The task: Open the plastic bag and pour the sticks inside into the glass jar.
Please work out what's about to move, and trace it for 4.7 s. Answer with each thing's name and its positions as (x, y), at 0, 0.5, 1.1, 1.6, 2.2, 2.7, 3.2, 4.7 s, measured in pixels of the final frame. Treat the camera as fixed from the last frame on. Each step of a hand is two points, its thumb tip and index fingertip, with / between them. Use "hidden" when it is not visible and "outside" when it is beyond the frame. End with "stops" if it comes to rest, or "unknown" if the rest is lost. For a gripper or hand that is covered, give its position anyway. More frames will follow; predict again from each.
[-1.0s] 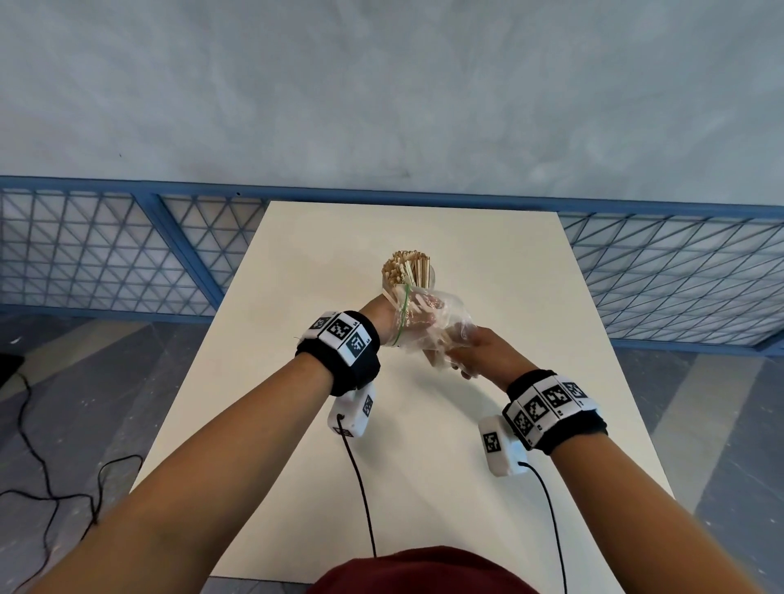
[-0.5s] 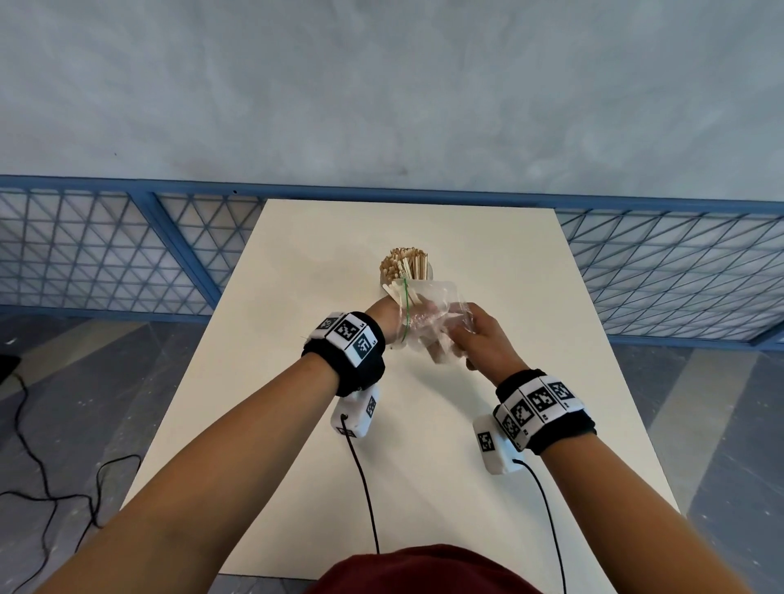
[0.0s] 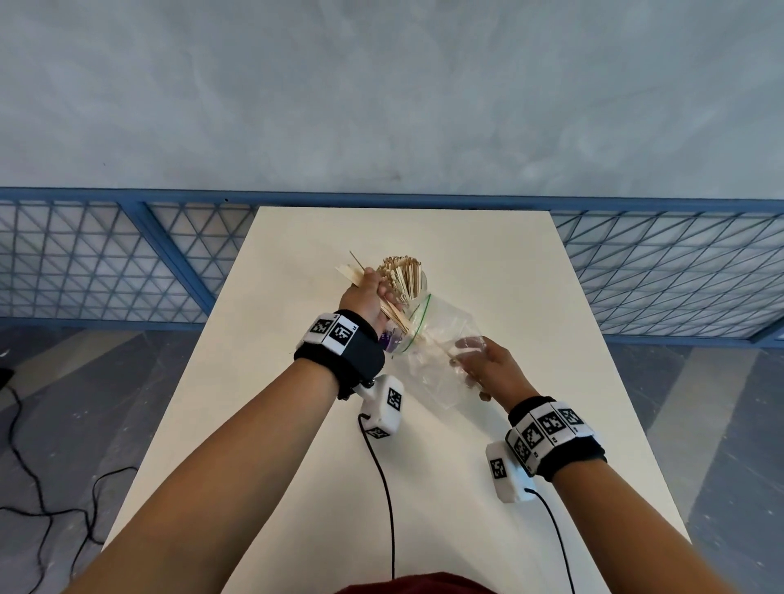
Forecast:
clear zip bag with green seal: (435, 352) (455, 325) (453, 310) (454, 309) (457, 326) (463, 328) (463, 330) (446, 357)
bunch of wooden sticks: (381, 298) (388, 261) (422, 286) (418, 298) (389, 255) (401, 267) (411, 296) hidden
left hand: (370, 270)/(383, 282) (384, 224)/(396, 237) (446, 286)/(438, 297) (441, 282)/(439, 290) (381, 220)/(395, 232) (399, 235)/(402, 232) (419, 282)/(422, 281) (416, 312)/(407, 309)
right hand: (461, 359)/(455, 348) (475, 340)/(469, 333) (465, 321)/(466, 312) (467, 327)/(466, 314) (475, 335)/(474, 327) (480, 341)/(479, 331) (479, 344)/(477, 333) (466, 362)/(487, 315)

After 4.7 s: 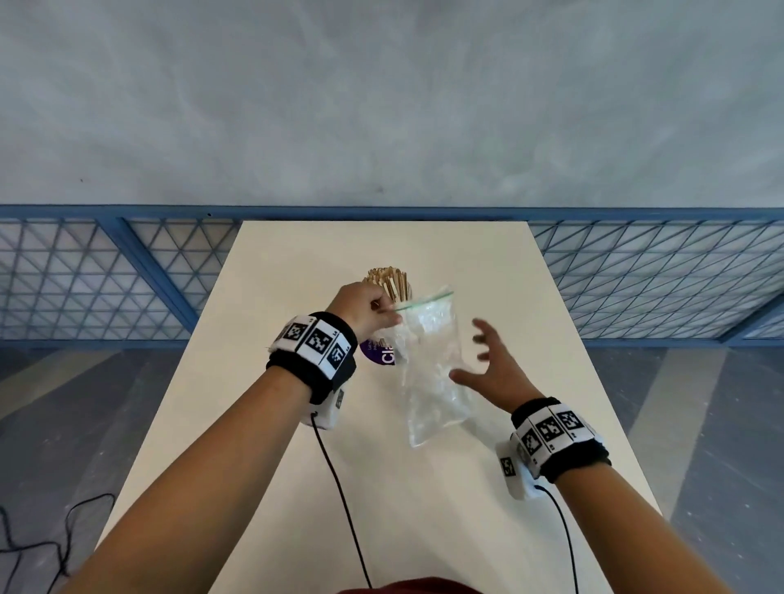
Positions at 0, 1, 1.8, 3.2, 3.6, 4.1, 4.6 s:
clear zip bag with green seal: (432, 365) (422, 374) (434, 352) (479, 384) (574, 495) (591, 504) (593, 503)
left hand: (402, 321)/(393, 319) (405, 344)/(400, 345) (379, 321)/(377, 313) (455, 398)/(454, 404) (517, 507)/(515, 499) outside outside
right hand: (452, 369)/(471, 323) (455, 335)/(450, 342) (474, 361)/(490, 385) (546, 410)/(540, 413) (635, 519)/(630, 517) (640, 523)/(653, 500) (593, 549)/(597, 515)

